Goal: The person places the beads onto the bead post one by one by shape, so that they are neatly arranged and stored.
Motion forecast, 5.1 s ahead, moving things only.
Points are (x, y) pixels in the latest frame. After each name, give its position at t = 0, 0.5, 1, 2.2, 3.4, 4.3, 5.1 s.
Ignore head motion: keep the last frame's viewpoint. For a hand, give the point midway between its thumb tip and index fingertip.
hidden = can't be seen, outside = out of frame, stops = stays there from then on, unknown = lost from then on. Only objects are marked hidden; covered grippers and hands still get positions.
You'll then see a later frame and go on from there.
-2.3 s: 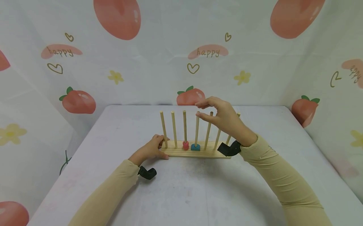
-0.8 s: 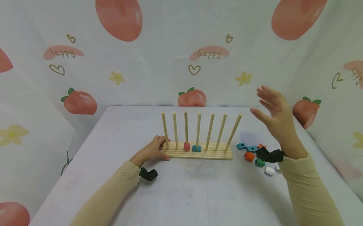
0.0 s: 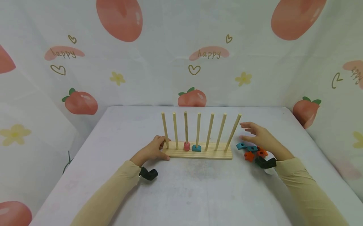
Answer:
blue semicircular wooden bead: (241, 146) (241, 145) (241, 145) (249, 124) (240, 111) (212, 112) (205, 106)
right hand: (239, 131) (238, 145) (239, 147) (247, 124) (240, 113) (211, 113) (203, 107)

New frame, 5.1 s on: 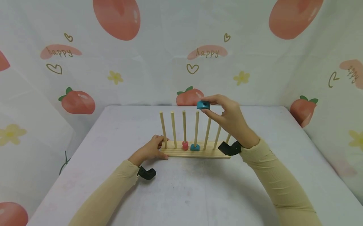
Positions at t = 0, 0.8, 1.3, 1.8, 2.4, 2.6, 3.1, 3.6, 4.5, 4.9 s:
blue semicircular wooden bead: (203, 105) (197, 111) (198, 111) (195, 145) stops
right hand: (202, 106) (195, 113) (195, 113) (196, 111) (208, 105) (221, 101) (247, 104) (248, 122) (247, 143) (247, 148)

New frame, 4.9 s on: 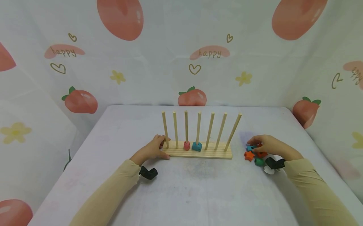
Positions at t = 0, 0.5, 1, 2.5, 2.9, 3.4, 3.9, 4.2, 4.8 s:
blue semicircular wooden bead: (251, 148) (250, 147) (249, 144) (255, 115) (253, 107) (239, 106) (220, 108) (210, 108) (204, 105)
right hand: (249, 149) (248, 150) (247, 148) (252, 115) (251, 107) (236, 107) (216, 109) (207, 109) (200, 106)

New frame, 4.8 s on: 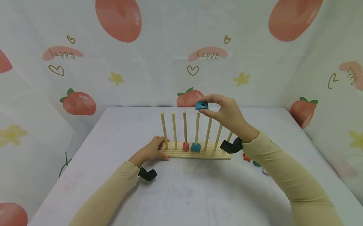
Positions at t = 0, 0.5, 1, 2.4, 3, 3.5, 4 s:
blue semicircular wooden bead: (202, 105) (199, 111) (198, 112) (196, 143) stops
right hand: (199, 107) (195, 112) (195, 114) (195, 113) (211, 108) (242, 109) (260, 125)

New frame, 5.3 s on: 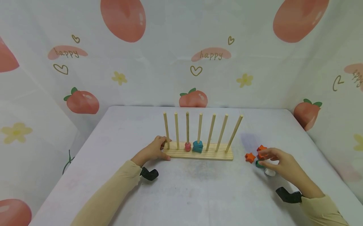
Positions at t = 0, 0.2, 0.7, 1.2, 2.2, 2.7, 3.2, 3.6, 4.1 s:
green oval bead: (260, 164) (260, 164) (259, 165) (258, 166) (249, 146) (231, 140) (220, 127) (219, 112) (219, 107)
right hand: (258, 160) (257, 163) (257, 167) (256, 169) (247, 149) (229, 143) (218, 129) (217, 114) (216, 108)

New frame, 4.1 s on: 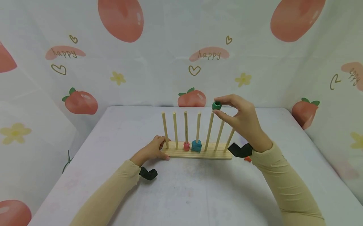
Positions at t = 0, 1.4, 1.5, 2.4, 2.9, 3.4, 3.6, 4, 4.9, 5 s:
green oval bead: (217, 106) (206, 148) stops
right hand: (214, 107) (210, 112) (209, 112) (237, 112) (250, 135) (264, 152) (269, 156) (268, 166) (266, 174) (265, 175)

